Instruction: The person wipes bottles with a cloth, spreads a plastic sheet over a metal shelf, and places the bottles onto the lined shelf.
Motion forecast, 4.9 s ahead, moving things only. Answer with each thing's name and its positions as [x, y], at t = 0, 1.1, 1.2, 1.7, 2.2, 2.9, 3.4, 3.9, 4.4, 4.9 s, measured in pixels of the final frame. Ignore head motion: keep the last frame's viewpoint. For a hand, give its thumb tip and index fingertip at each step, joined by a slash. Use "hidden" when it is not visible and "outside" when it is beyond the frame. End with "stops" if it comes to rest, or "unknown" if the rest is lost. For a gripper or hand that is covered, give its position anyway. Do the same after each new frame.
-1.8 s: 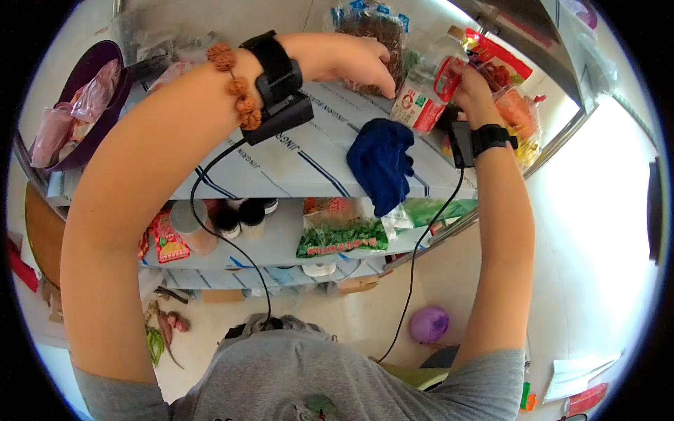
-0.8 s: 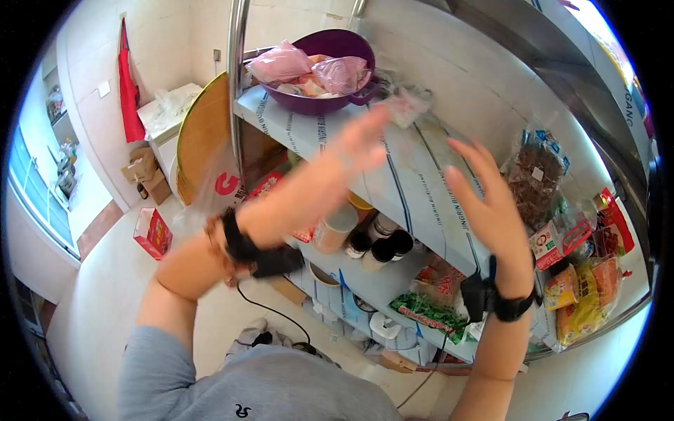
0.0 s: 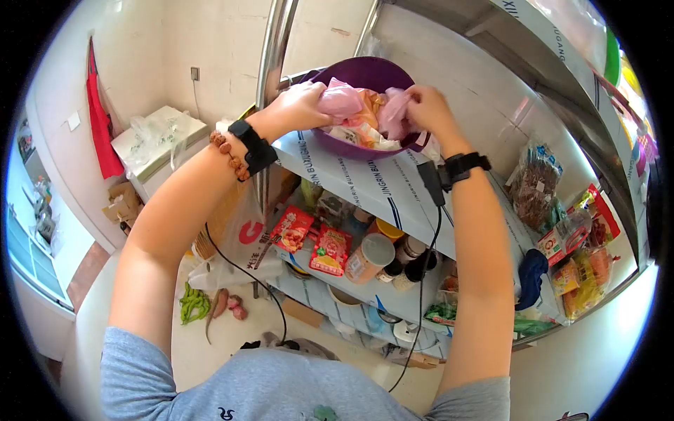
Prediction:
pink plastic bag sheet: [396, 111] [489, 110] [496, 121] [502, 161] [494, 204] [467, 196] [462, 175] [465, 170] [466, 175] [469, 222]
roll of pink plastic bags: [394, 118] [406, 122] [403, 122] [398, 119] [411, 115] hidden hidden hidden hidden hidden
left hand: [330, 119]/[321, 95] [399, 136]/[422, 109] [398, 136]/[414, 112] [399, 128]/[404, 106] [419, 136]/[427, 120] [455, 151]/[444, 144] [458, 137]/[453, 132] [465, 135]/[464, 139] [456, 127]/[455, 131] [464, 176]/[464, 161]
right hand: [406, 100]/[407, 93] [560, 116]/[551, 100] [574, 132]/[565, 119] [572, 213]/[580, 204] [577, 258]/[579, 240] [458, 158]/[454, 160] [467, 150]/[465, 149] [477, 149]/[473, 142] [475, 154]/[484, 141] [471, 172]/[470, 167]

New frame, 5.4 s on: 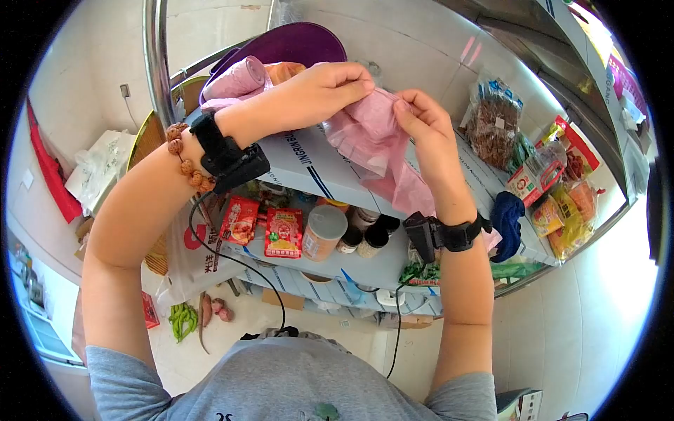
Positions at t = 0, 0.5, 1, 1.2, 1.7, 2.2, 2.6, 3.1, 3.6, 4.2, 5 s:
pink plastic bag sheet: [395, 163] [378, 159] [374, 166] [394, 166] [407, 179] [411, 189] [404, 194] [402, 215] [400, 220] [383, 207] [381, 219]
left hand: [375, 88]/[367, 93] [349, 53]/[360, 67] [358, 64]/[359, 53] [361, 117]/[358, 105] [367, 81]/[362, 68] [374, 141]/[371, 121] [347, 141]/[352, 138] [344, 131]/[357, 134] [354, 133]/[362, 135] [349, 163]/[349, 162] [360, 153]/[365, 157]
right hand: [396, 100]/[389, 105] [388, 77]/[367, 85] [413, 84]/[393, 93] [403, 97]/[397, 104] [411, 125]/[414, 127] [408, 147]/[414, 134] [389, 193]/[396, 181] [388, 212]/[396, 198] [391, 218]/[401, 202] [367, 196]/[373, 192] [370, 207]/[375, 195]

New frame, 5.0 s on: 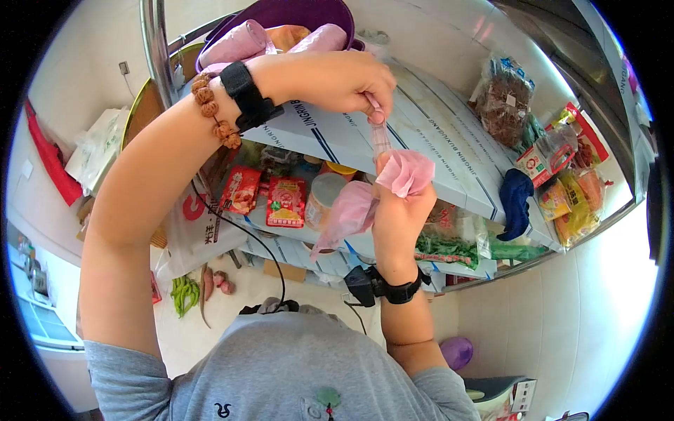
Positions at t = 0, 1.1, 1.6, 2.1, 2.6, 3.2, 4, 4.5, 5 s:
pink plastic bag sheet: [390, 184] [343, 149] [321, 142] [369, 156] [372, 161] [358, 162] [390, 164] [369, 232] [381, 264]
left hand: [367, 113]/[373, 118] [372, 61]/[378, 78] [363, 35]/[360, 63] [358, 75]/[358, 80] [362, 90]/[355, 84] [368, 104]/[359, 105] [313, 66]/[329, 55] [373, 232]/[365, 176] [332, 214]/[330, 209]
right hand: [378, 170]/[383, 158] [385, 77]/[370, 68] [396, 77]/[373, 76] [378, 84]/[380, 70] [380, 93]/[383, 87] [376, 90]/[374, 97] [462, 112]/[414, 94] [395, 212]/[377, 183] [446, 257]/[450, 244]

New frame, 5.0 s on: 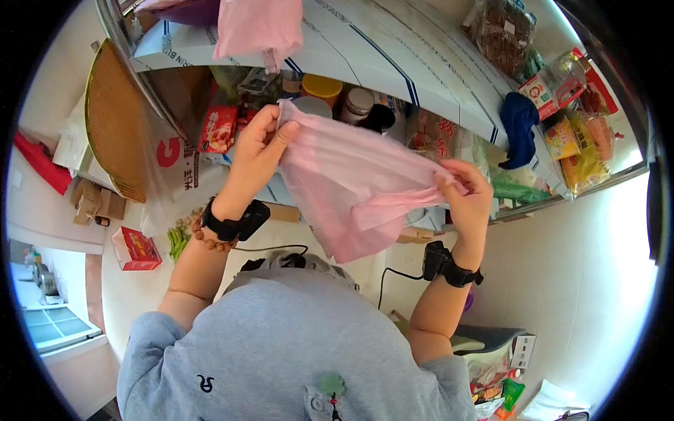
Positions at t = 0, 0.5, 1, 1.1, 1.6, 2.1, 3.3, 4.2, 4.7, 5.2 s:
pink plastic bag sheet: [358, 184] [359, 187] [362, 204] [365, 202] [365, 207] [362, 243] [345, 327] [396, 353] [519, 137] [423, 49]
left hand: [294, 126]/[293, 122] [293, 147]/[294, 145] [310, 136]/[316, 148] [314, 141]/[320, 148] [336, 211]/[336, 217] [311, 192]/[307, 205] [305, 339]/[327, 308] [333, 396]/[379, 353] [434, 151]/[433, 182] [343, 65]/[328, 24]
right hand: [439, 178]/[444, 163] [448, 195]/[444, 194] [464, 242]/[451, 229] [418, 246]/[400, 233] [360, 221]/[358, 224] [426, 263]/[426, 253] [390, 269]/[386, 255] [474, 289]/[469, 275] [533, 14]/outside outside

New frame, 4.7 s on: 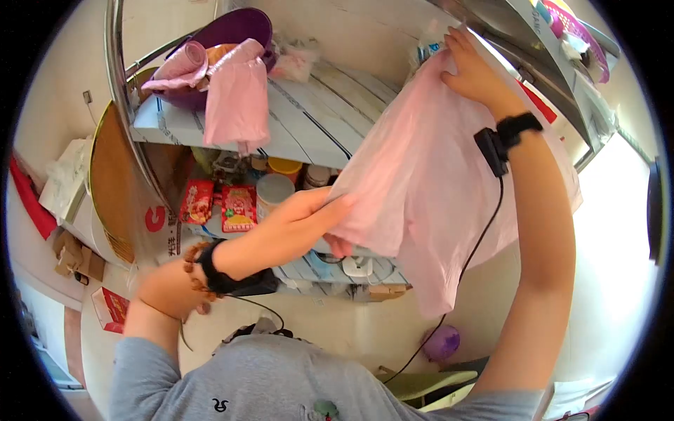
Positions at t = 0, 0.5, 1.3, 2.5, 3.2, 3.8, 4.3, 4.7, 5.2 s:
pink plastic bag sheet: [432, 179] [361, 124] [335, 112] [333, 124] [340, 104] [334, 122] [334, 138] [349, 113] [350, 111]
small white and red packet: [292, 66] [292, 66] [283, 54] [325, 79] stops
left hand: [352, 203]/[359, 224] [297, 151]/[286, 117] [301, 171]/[312, 138] [272, 151]/[282, 128] [302, 163]/[318, 137] [354, 163]/[366, 144] [330, 144]/[339, 120] [285, 139]/[289, 119] [281, 141]/[289, 119]
right hand: [447, 69]/[445, 34] [343, 70]/[330, 53] [285, 64]/[285, 47] [306, 56]/[301, 57] [384, 74]/[379, 73] [391, 75]/[391, 70] [398, 79]/[392, 70] [441, 156]/[437, 143] [430, 160]/[428, 154]

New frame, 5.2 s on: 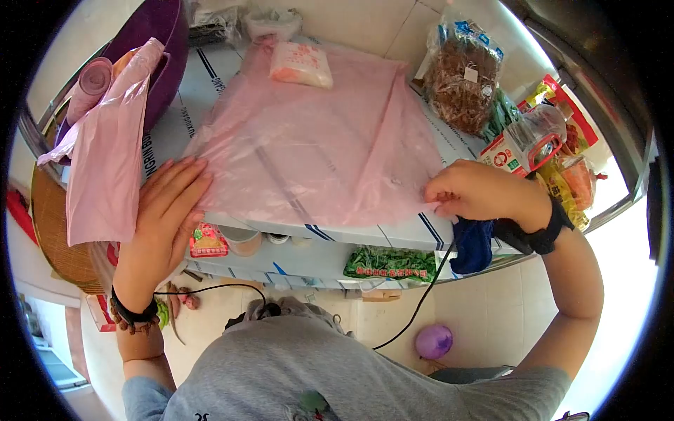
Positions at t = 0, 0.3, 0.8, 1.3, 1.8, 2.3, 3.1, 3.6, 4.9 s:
pink plastic bag sheet: [316, 142] [330, 148] [324, 145] [314, 155] [288, 137] [258, 147] [285, 139] [312, 143] [272, 139]
left hand: [198, 212]/[206, 174] [195, 211]/[204, 177] [196, 223]/[205, 184] [186, 233]/[191, 199] [186, 224]/[193, 195] [183, 229]/[190, 199] [180, 229]/[181, 199] unknown
right hand: [446, 218]/[444, 206] [494, 221]/[493, 214] [428, 61]/[417, 50] [409, 86]/[406, 81] [386, 38]/[382, 31] [266, 42]/[273, 29] [283, 27]/[283, 22] [295, 27]/[283, 22] [293, 42]/[296, 52]

